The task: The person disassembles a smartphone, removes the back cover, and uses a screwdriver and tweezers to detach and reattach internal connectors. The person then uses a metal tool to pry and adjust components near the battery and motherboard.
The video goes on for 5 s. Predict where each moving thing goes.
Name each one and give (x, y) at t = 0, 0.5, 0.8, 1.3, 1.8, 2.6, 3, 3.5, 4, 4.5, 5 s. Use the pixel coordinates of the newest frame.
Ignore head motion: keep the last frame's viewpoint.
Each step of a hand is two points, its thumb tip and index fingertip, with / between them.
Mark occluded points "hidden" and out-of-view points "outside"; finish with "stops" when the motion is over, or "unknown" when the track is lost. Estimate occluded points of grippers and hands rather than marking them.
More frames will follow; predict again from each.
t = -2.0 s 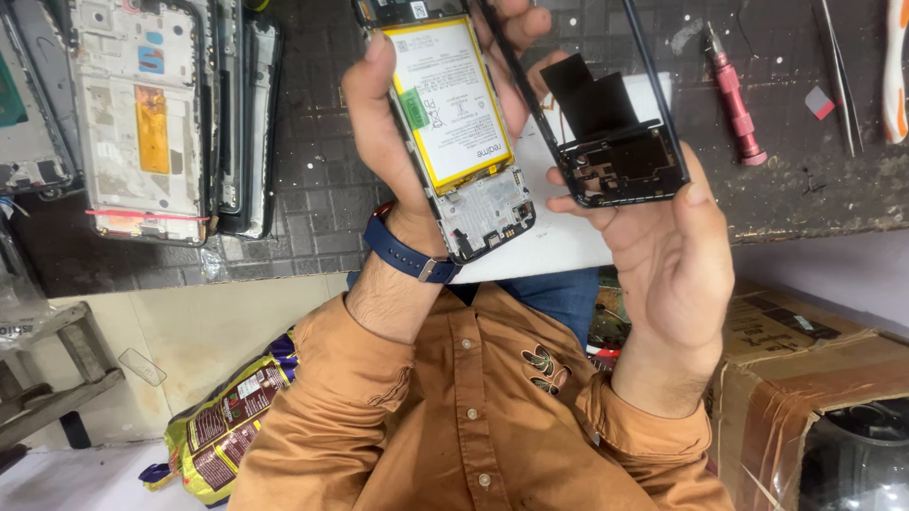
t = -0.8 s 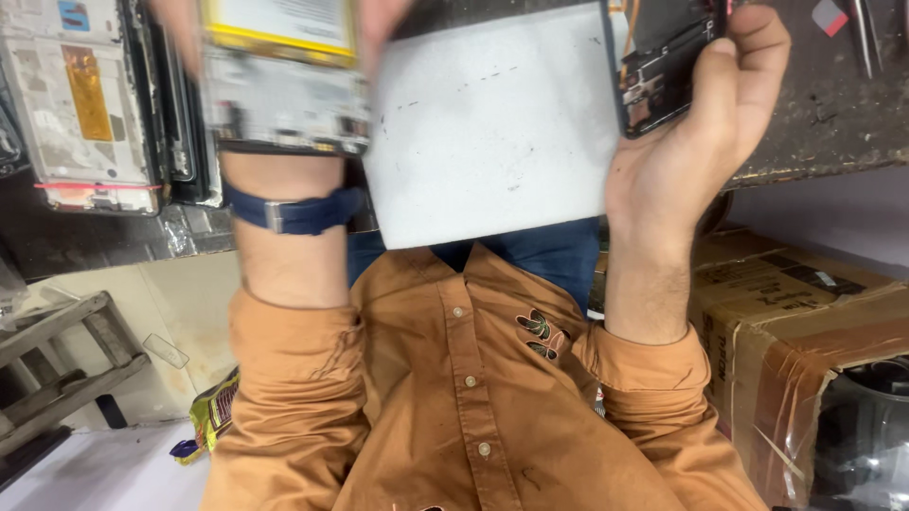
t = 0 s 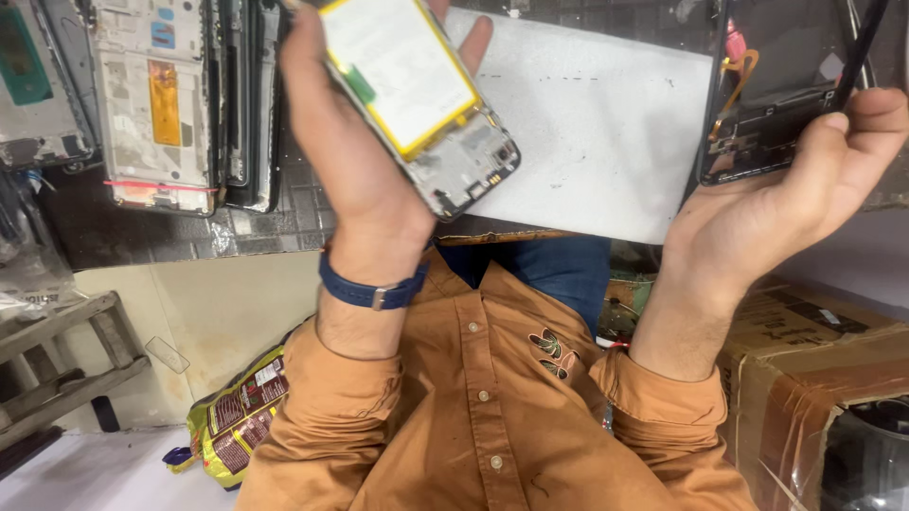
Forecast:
opened smartphone with yellow-edged battery: (408, 82) (483, 87) (492, 96) (486, 105) (500, 106) (502, 114) (503, 117) stops
black phone back frame: (788, 50) (709, 55) (681, 57) (664, 59) (668, 64) (664, 63) (643, 63) (640, 64) (644, 69) stops
left hand: (300, 38)/outside (405, 48)/(480, 13) (407, 55)/(484, 10) (380, 95)/(440, 15) (385, 102)/(476, 30) (386, 111)/(478, 49) (388, 115)/(483, 41) (380, 116)/(470, 54) (380, 121)/(467, 62) (378, 119)/(463, 56) (373, 113)/(469, 41)
right hand: (832, 126)/(841, 99) (778, 115)/(793, 92) (768, 107)/(774, 95) (753, 106)/(761, 95) (760, 108)/(768, 96) (736, 113)/(755, 86) (724, 115)/(737, 82) (720, 125)/(705, 100) (718, 132)/(706, 100) (721, 134)/(709, 105) (726, 133)/(719, 100)

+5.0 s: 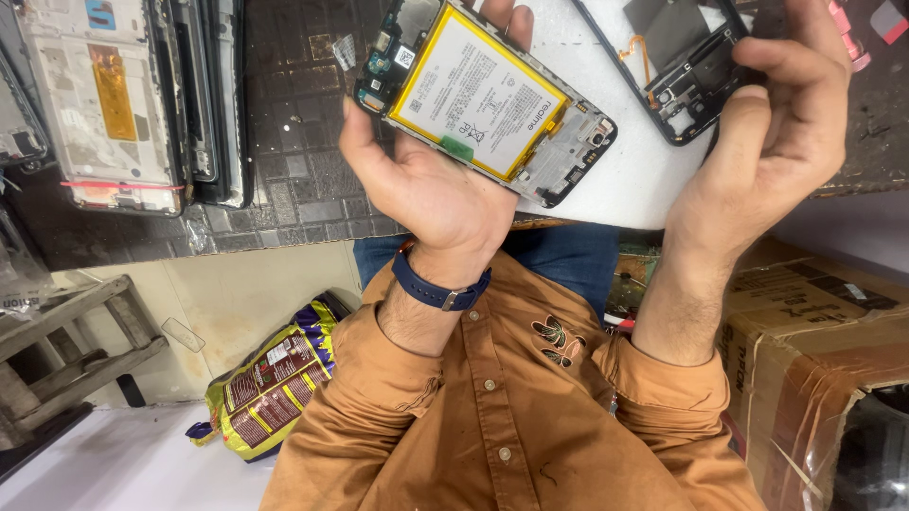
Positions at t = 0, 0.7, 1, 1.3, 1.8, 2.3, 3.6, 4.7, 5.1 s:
opened smartphone with yellow-edged battery: (487, 98) (480, 97) (487, 100) (503, 104) (523, 114) (534, 184) (536, 144) (544, 144) (544, 144)
black phone back frame: (659, 31) outside outside outside outside outside outside outside outside
pink precision screwdriver: (844, 26) (844, 26) (844, 26) (844, 26) (844, 26) (844, 26) outside outside outside
white foam pad: (591, 114) (591, 114) (591, 114) (591, 114) (591, 114) (535, 107) (538, 90) stops
left hand: (344, 94)/(446, 3) (340, 113)/outside (349, 112)/(439, 7) (360, 103)/(416, 34) (496, 211)/(396, 108) (498, 217)/(402, 133) (495, 203)/(446, 79) (497, 206)/(454, 85) (497, 212)/(435, 73)
right hand: (749, 96)/(742, 59) (532, 195)/(626, 70) (504, 209)/(546, 55) (525, 190)/(572, 58) (554, 181)/(579, 53) (575, 247)/(587, 127) (830, 37)/(849, 34) (750, 77)/(733, 99) (748, 73)/(747, 86)

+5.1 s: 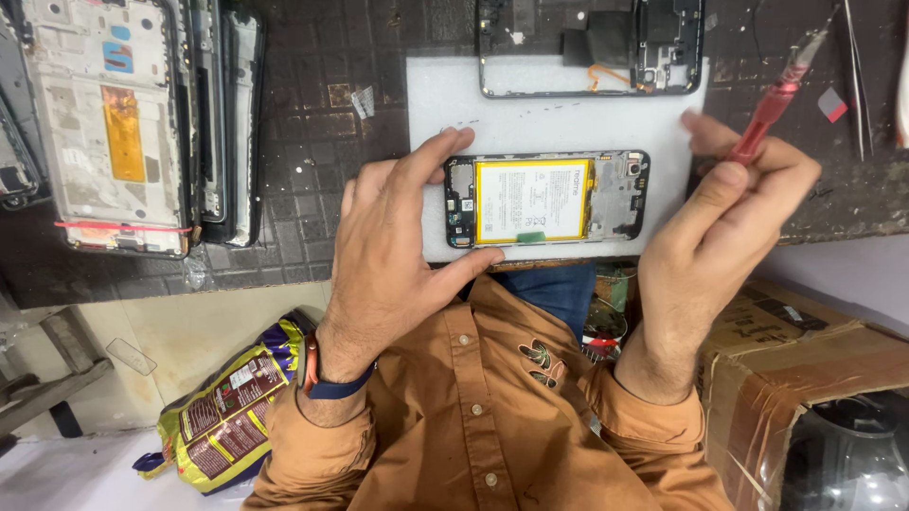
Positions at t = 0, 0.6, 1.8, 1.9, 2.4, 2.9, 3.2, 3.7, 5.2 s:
pink precision screwdriver: (773, 108) (577, 171) (478, 185) (484, 187) (488, 260) (483, 281) (516, 274) (519, 261) (543, 161)
left hand: (497, 260)/(451, 133) (495, 260)/(454, 139) (487, 257)/(441, 138) (488, 260)/(446, 148) (487, 321)/(457, 218) (484, 337)/(463, 235) (493, 339)/(459, 228) (493, 330)/(460, 220) (517, 217)/(499, 103)
right hand: (731, 158)/(725, 165) (603, 176)/(632, 147) (469, 190)/(513, 148) (471, 193)/(521, 155) (483, 260)/(506, 231) (465, 284)/(490, 265) (498, 277)/(533, 256) (483, 264)/(542, 248) (509, 154)/(567, 130)

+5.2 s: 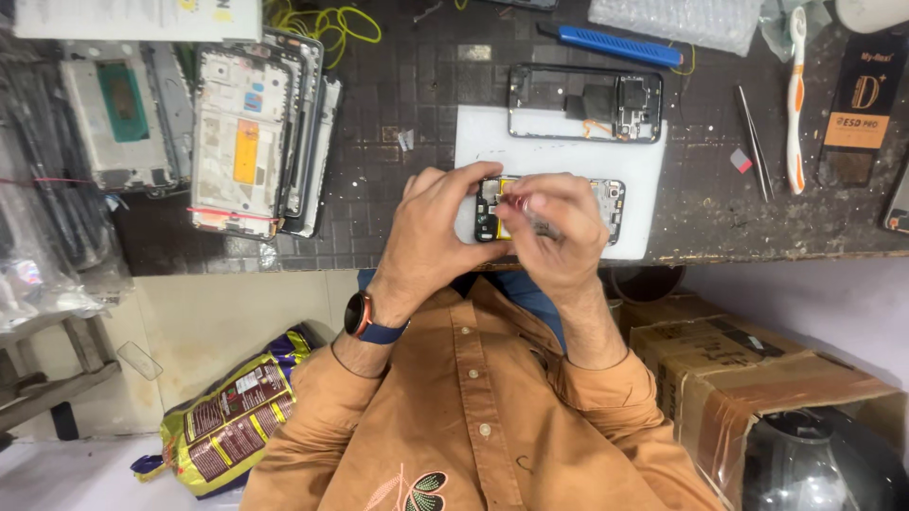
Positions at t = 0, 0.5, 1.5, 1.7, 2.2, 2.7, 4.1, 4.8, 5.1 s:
pink precision screwdriver: (523, 203) (527, 191) (515, 196) (528, 191) (561, 191) (627, 185) (647, 191) stops
left hand: (507, 244)/(496, 167) (504, 249)/(491, 169) (505, 252)/(488, 170) (505, 255)/(483, 167) (491, 216)/(486, 203) (481, 184)/(477, 173) (491, 241)/(468, 207) (485, 241)/(486, 192) (485, 243)/(504, 188)
right hand: (502, 200)/(536, 185) (517, 201)/(552, 179) (509, 203)/(538, 186) (527, 199)/(565, 180) (565, 187)/(618, 176) (630, 184)/(689, 173) (651, 191)/(707, 183) stops

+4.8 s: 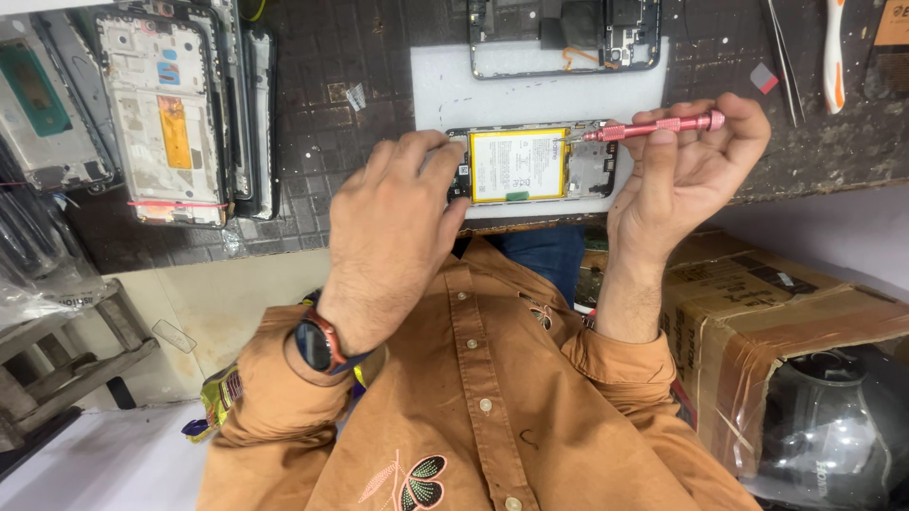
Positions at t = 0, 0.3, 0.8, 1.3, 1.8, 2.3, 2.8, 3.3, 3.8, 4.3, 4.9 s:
pink precision screwdriver: (646, 128) (648, 129) (655, 128) (740, 103) (706, 72) (672, 68) stops
left hand: (459, 202)/(454, 144) (457, 205)/(472, 138) (437, 161)/(446, 117) (461, 222)/(435, 122) (469, 223)/(442, 132) (470, 219)/(442, 132) (450, 195)/(443, 128) (447, 198)/(442, 129) (450, 193)/(443, 129) (451, 197)/(443, 130) (454, 213)/(443, 134)
right hand: (657, 125)/(722, 107) (660, 126)/(721, 110) (663, 126)/(727, 109) (766, 113)/(816, 113) (711, 121)/(731, 124) (524, 179)/(534, 155) (461, 185)/(471, 147) (458, 184)/(474, 145) (462, 187)/(460, 148) (459, 191)/(465, 149) (480, 176)/(484, 144)

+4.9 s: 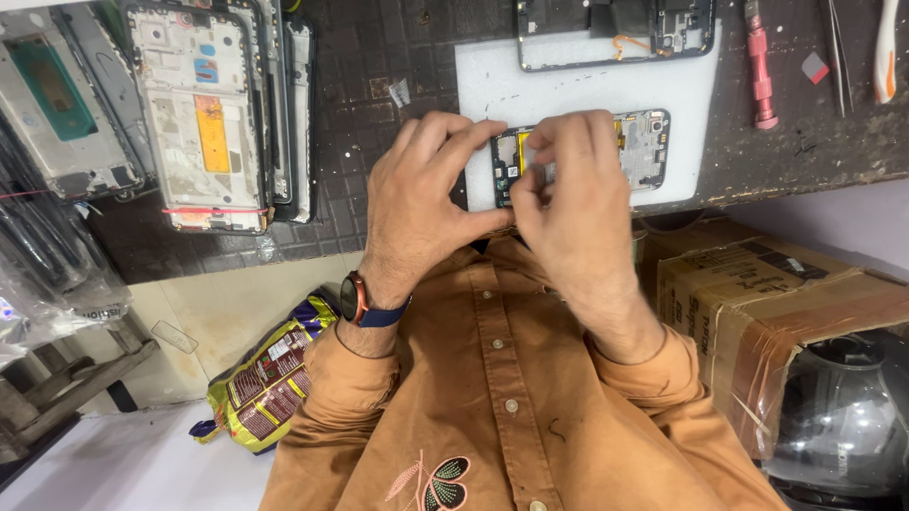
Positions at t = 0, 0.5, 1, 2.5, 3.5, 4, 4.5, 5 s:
metal tweezers: (839, 45) (839, 45) (839, 45) (839, 45) (832, 143) (611, 223) (602, 224) (585, 233)
left hand: (503, 210)/(497, 129) (507, 209)/(496, 127) (497, 203)/(497, 129) (526, 228)/(502, 136) (530, 225)/(507, 133) (525, 218)/(511, 129) stops
right hand: (532, 172)/(540, 139) (513, 183)/(530, 153) (508, 184)/(518, 152) (824, 111)/(865, 76) (802, 172)/(798, 161) (560, 218)/(582, 210) (546, 215)/(567, 213) (534, 220)/(558, 225)

